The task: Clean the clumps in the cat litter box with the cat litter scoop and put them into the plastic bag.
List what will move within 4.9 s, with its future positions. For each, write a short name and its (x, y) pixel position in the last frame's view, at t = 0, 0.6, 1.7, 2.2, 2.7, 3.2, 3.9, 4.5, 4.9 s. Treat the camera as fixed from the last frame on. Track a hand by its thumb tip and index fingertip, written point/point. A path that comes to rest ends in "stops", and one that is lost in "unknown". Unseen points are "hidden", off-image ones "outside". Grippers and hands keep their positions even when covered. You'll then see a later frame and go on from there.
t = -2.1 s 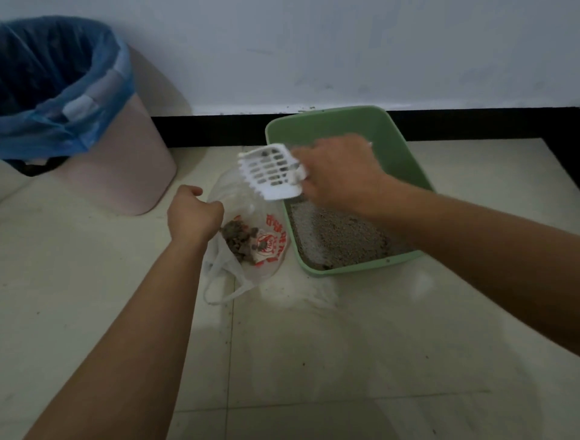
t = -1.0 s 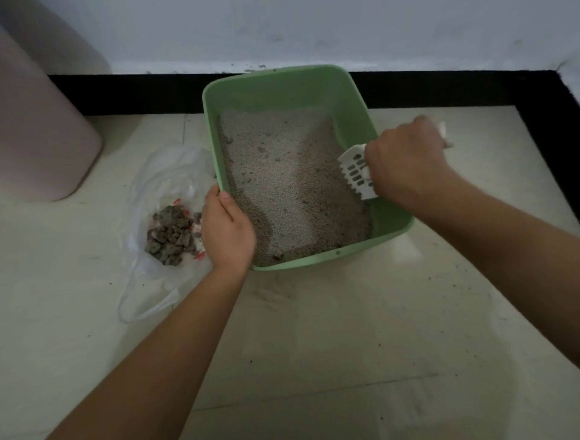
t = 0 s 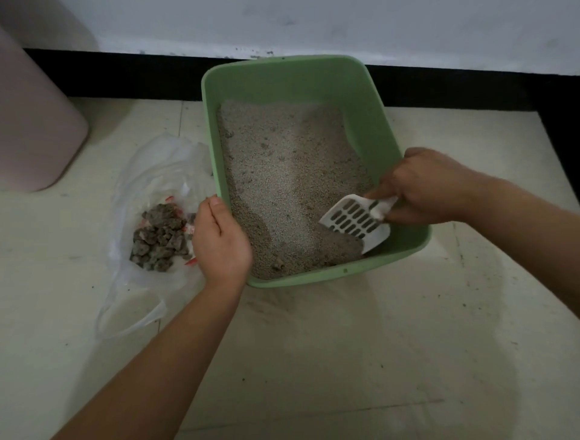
white slotted litter scoop: (359, 220) (298, 245) (316, 177) (291, 185) (187, 195) (190, 157) (296, 114) (312, 191) (289, 196)
translucent plastic bag with red print: (158, 232) (158, 232) (158, 232) (173, 225) (153, 222) (162, 223) (155, 218) stops
left hand: (211, 202)/(229, 212) (198, 195)/(219, 193) (203, 189)/(221, 194) (133, 221)/(90, 179) (72, 186)/(73, 183) (87, 183)/(82, 174) (214, 166)/(227, 182) (214, 162)/(223, 180) (216, 174)/(221, 186)
right hand: (372, 214)/(358, 200) (309, 243)/(312, 249) (346, 192)/(342, 179) (322, 193)/(321, 181) (209, 187)/(220, 173) (210, 149)/(223, 133) (317, 115)/(331, 113) (339, 204)/(338, 202) (301, 195)/(315, 212)

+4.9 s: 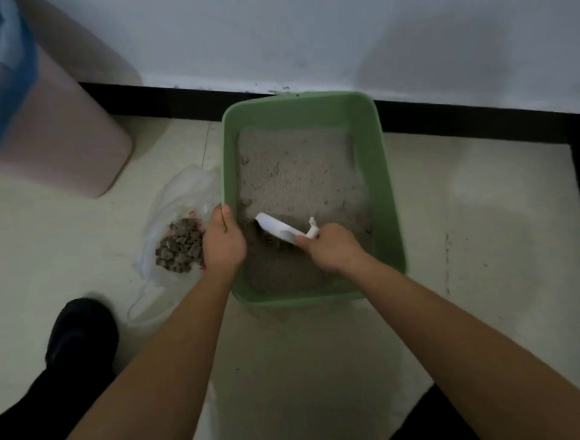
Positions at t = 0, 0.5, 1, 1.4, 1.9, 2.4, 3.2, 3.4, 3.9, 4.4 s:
white slotted litter scoop: (285, 230) (315, 189) (269, 139) (310, 158) (366, 161) (323, 172) (278, 205) (263, 190) (270, 176) (266, 165)
left hand: (226, 207)/(232, 212) (224, 207)/(233, 220) (225, 207)/(238, 219) (225, 206)/(235, 226) (225, 207)/(233, 227) (224, 207)/(236, 220) (215, 204)/(229, 207) (213, 206)/(232, 212) (214, 207)/(238, 226) (215, 208)/(236, 227)
right hand: (294, 232)/(307, 244) (327, 199)/(339, 191) (300, 152)/(302, 140) (338, 180)/(339, 156) (378, 190)/(388, 178) (349, 189)/(346, 162) (288, 227)/(281, 211) (269, 206)/(260, 216) (274, 180)/(271, 199) (274, 187)/(267, 182)

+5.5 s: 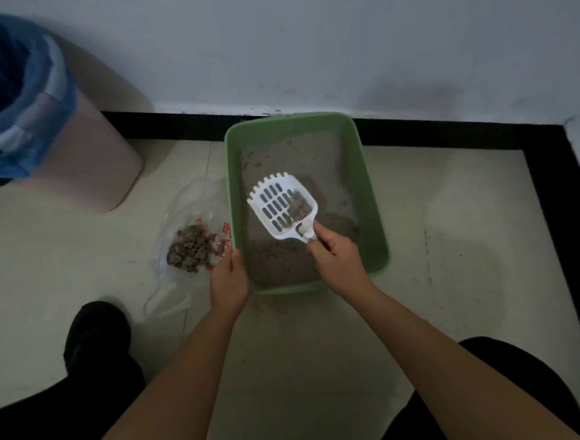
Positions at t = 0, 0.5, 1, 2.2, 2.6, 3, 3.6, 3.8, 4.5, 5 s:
white slotted litter scoop: (285, 209) (282, 218) (255, 196) (253, 157) (260, 197) (265, 187) (305, 235) (311, 235) (288, 253) (282, 256)
left hand: (235, 250)/(242, 252) (234, 249)/(241, 251) (184, 245)/(142, 222) (233, 228)/(225, 219) (231, 229)/(226, 221) (223, 234)/(235, 237) (220, 238)/(236, 232) (221, 239)/(239, 238) (219, 239)/(236, 233) (217, 242)/(234, 233)
right hand: (310, 237)/(301, 218) (309, 244)/(299, 224) (275, 231)/(263, 205) (275, 164)/(275, 157) (281, 196)/(280, 190) (289, 193)/(285, 189) (329, 234)/(326, 230) (339, 225)/(333, 229) (289, 248)/(293, 247) (296, 250)/(301, 250)

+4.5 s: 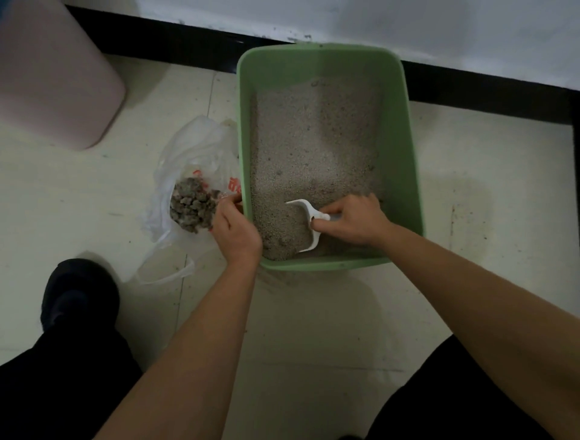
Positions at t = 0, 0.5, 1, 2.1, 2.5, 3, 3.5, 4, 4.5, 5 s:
white slotted litter scoop: (305, 223) (299, 225) (301, 199) (310, 165) (307, 148) (226, 174) (221, 155) (354, 151) (319, 151) (302, 178)
translucent plastic bag with red print: (191, 198) (191, 198) (191, 198) (191, 198) (191, 198) (197, 186) (198, 190) (192, 197) stops
left hand: (227, 201)/(248, 195) (225, 205)/(246, 195) (220, 208)/(241, 198) (225, 201)/(245, 211) (234, 195)/(245, 206) (153, 183)/(132, 163) (148, 177)/(134, 159) (248, 187)/(239, 182) (239, 186)/(239, 190) (228, 188)/(236, 188)
right hand: (309, 218)/(311, 216) (317, 221)/(320, 220) (329, 204)/(323, 204) (334, 176)/(335, 159) (326, 162)/(329, 150) (219, 167)/(271, 171) (225, 149)/(276, 158) (373, 147)/(386, 146) (330, 157)/(349, 153) (306, 179)/(307, 180)

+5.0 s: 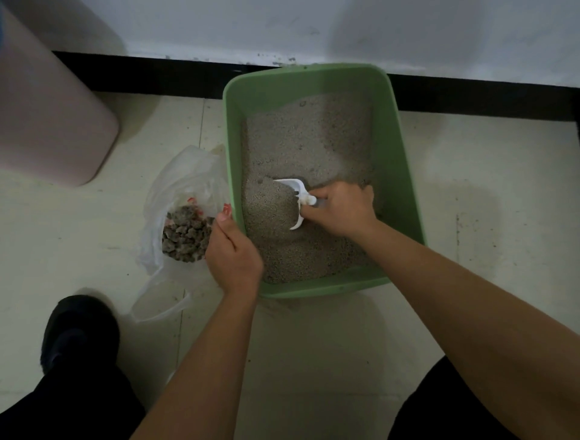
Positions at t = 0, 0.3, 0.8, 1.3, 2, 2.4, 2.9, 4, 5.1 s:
white slotted litter scoop: (295, 200) (294, 192) (322, 208) (315, 210) (288, 200) (300, 236) (308, 189) (294, 206) (261, 174)
translucent plastic bag with red print: (184, 229) (184, 229) (184, 229) (184, 229) (184, 229) (184, 229) (184, 229) (184, 229) (187, 217)
left hand: (219, 217)/(230, 215) (216, 224)/(235, 233) (215, 226)/(235, 237) (214, 226)/(234, 237) (217, 226)/(233, 239) (214, 229)/(233, 240) (214, 228)/(233, 238) (211, 230)/(232, 238) (193, 225)/(176, 219)
right hand: (300, 201)/(302, 200) (316, 193)/(316, 181) (333, 199)/(351, 197) (328, 204)/(346, 194) (301, 208)/(296, 191) (308, 237)/(300, 226) (338, 201)/(338, 184) (326, 209)/(327, 191) (289, 174)/(296, 160)

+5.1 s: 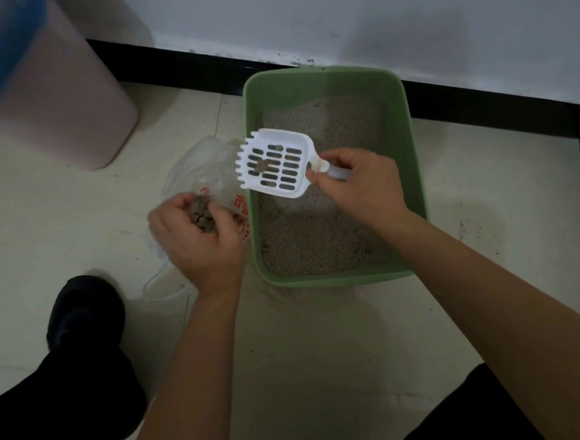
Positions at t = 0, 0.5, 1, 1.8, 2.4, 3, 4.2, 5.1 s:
white slotted litter scoop: (279, 163) (225, 187) (234, 196) (214, 229) (305, 216) (315, 212) (299, 143) (294, 152)
translucent plastic bag with red print: (204, 201) (205, 208) (205, 208) (192, 208) (195, 204) stops
left hand: (211, 208)/(195, 201) (158, 212)/(141, 196) (157, 203)/(147, 189) (121, 205)/(125, 192) (253, 181)/(247, 185) (254, 187)/(254, 187) (252, 180)/(254, 190) (250, 179)/(262, 183)
right hand: (307, 165)/(313, 153) (276, 190)/(265, 186) (254, 183)/(270, 181) (261, 243)/(248, 227) (329, 220)/(333, 221) (338, 211)/(342, 218) (320, 165)/(315, 195) (322, 180)/(317, 207)

